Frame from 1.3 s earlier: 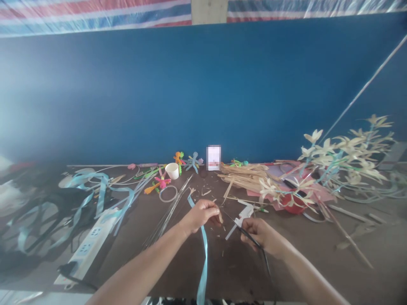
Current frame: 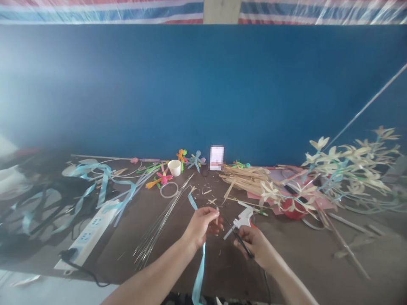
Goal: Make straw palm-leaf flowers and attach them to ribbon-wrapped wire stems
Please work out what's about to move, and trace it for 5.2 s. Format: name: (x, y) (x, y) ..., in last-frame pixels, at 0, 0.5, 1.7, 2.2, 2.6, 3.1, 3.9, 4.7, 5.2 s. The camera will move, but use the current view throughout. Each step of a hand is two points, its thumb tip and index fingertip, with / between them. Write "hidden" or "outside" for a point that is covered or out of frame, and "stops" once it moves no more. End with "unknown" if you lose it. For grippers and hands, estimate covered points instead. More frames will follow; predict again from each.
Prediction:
black-handled scissors: (236, 235) (236, 235) (240, 237) (240, 238) (240, 239) (240, 239) (241, 240) stops
left hand: (218, 212)/(218, 216) (217, 214)/(217, 215) (216, 218)/(218, 219) (217, 219)/(217, 220) (218, 220)/(217, 219) (217, 217)/(218, 216) (218, 217)/(220, 217) (217, 219)/(220, 223) (217, 219)/(220, 226)
right hand: (233, 243)/(240, 244) (233, 243)/(241, 245) (240, 246)/(247, 247) (239, 247)/(247, 248) (239, 247)/(247, 248) (238, 248)/(246, 250) (238, 248)/(247, 249) (245, 254)/(254, 253) (247, 254)/(256, 251)

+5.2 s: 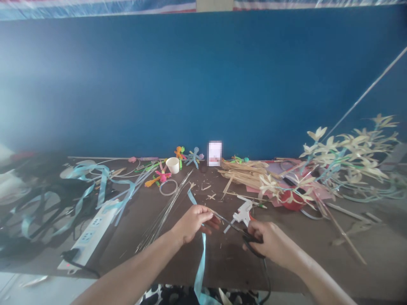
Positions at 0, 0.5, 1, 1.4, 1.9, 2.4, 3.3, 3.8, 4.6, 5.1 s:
black-handled scissors: (242, 233) (240, 231) (241, 235) (241, 235) (239, 235) (244, 237) (248, 238) (250, 239) (250, 238) (252, 229)
small straw flower piece: (213, 214) (215, 216) (215, 217) (218, 218) (216, 217) (213, 225) (211, 228) (212, 230) (212, 229) (211, 209)
left hand: (215, 214)/(219, 220) (214, 216)/(219, 223) (213, 220)/(218, 229) (215, 215)/(219, 221) (215, 210)/(218, 217) (214, 218)/(214, 222) (213, 224)/(212, 228) (216, 226)/(212, 230) (215, 226)/(212, 231) (210, 202)/(213, 208)
right hand: (246, 246)/(255, 243) (243, 244)/(250, 241) (241, 248)/(251, 245) (240, 247)/(250, 245) (237, 244)/(246, 245) (242, 249)/(251, 244) (248, 253)/(254, 246) (250, 254)/(257, 247) (250, 253)/(257, 246) (247, 233)/(252, 237)

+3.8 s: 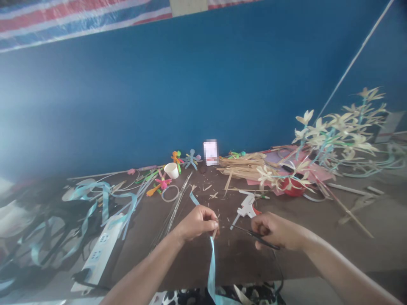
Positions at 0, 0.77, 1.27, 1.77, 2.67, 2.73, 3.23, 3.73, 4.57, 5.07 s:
black-handled scissors: (252, 234) (251, 232) (253, 223) (278, 235) (229, 236) (229, 235) (228, 235) (283, 230) (294, 224) (294, 224)
small straw flower piece: (215, 230) (215, 229) (213, 209) (211, 208) (217, 208) (218, 207) (219, 209) (200, 211) (206, 212) (209, 215)
left hand: (219, 226)/(216, 230) (218, 225)/(216, 231) (211, 202)/(214, 208) (211, 205)/(210, 205) (215, 207)/(214, 208) (215, 208)/(214, 208) (216, 209)/(215, 210) (198, 210)/(196, 209) (205, 213)/(205, 210) (209, 216)/(209, 212)
right hand: (255, 248)/(262, 239) (255, 247)/(262, 239) (251, 227)/(257, 231) (278, 239)/(286, 244) (230, 240)/(236, 243) (230, 240)/(236, 243) (229, 239)/(237, 243) (287, 235)/(296, 240) (267, 193)/(263, 191) unknown

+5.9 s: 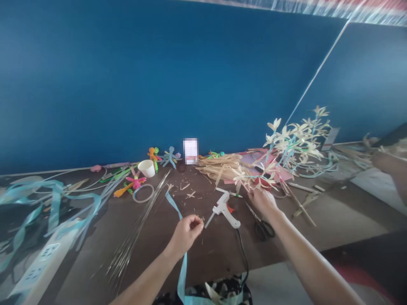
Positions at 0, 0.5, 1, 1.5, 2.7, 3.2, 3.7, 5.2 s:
white hot glue gun: (223, 207) (224, 205) (242, 208) (241, 210) (234, 205) (236, 206) (238, 209) (234, 209)
small straw flower piece: (202, 222) (204, 225) (200, 227) (224, 223) hidden hidden hidden hidden
left hand: (202, 225)/(203, 228) (206, 222)/(207, 222) (200, 222)/(202, 221) (225, 223)/(223, 225) (235, 226)/(225, 228) (236, 228)/(224, 228) (238, 230)/(225, 231) (233, 224)/(223, 220)
right hand: (250, 193)/(250, 189) (225, 216)/(230, 209) (244, 217)/(235, 210) (244, 217)/(236, 208) (248, 226)/(246, 224) (250, 217)/(249, 221) (252, 223)/(250, 227) (245, 223)/(246, 227)

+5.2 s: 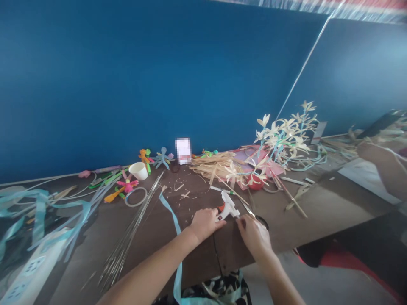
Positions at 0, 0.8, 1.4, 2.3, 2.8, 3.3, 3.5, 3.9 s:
right hand: (240, 220)/(241, 224) (240, 222)/(241, 223) (242, 199)/(242, 198) (242, 198)/(241, 198) (243, 201)/(242, 200) (245, 199)/(243, 199) (246, 201)/(246, 201) (249, 204)/(249, 205)

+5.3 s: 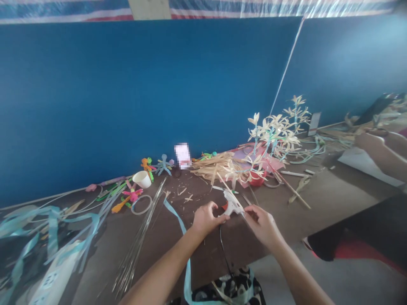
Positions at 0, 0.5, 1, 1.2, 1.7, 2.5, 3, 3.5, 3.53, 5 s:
small straw flower piece: hidden (198, 221) (186, 223) (187, 219) (187, 221) (185, 224) (184, 226) hidden hidden (182, 232)
long pale straw strip: (231, 192) (198, 200) (177, 214) (179, 210) (180, 208) (171, 215) (168, 220) (156, 252) (156, 252) (168, 215)
left hand: (227, 216)/(218, 209) (199, 219)/(202, 217) (188, 218)/(190, 217) (188, 217)/(191, 217) (187, 222)/(189, 218) (186, 222)/(188, 225) (185, 232)/(187, 233) (173, 262)/(181, 267) (173, 262)/(181, 266) (184, 233)/(187, 231)
right hand: (247, 214)/(245, 213) (219, 215)/(216, 218) (201, 221)/(195, 221) (199, 221)/(191, 212) (199, 222)/(189, 213) (190, 220)/(191, 223) (187, 226)/(193, 228) (184, 261)/(191, 252) (184, 261)/(191, 252) (185, 224)/(188, 229)

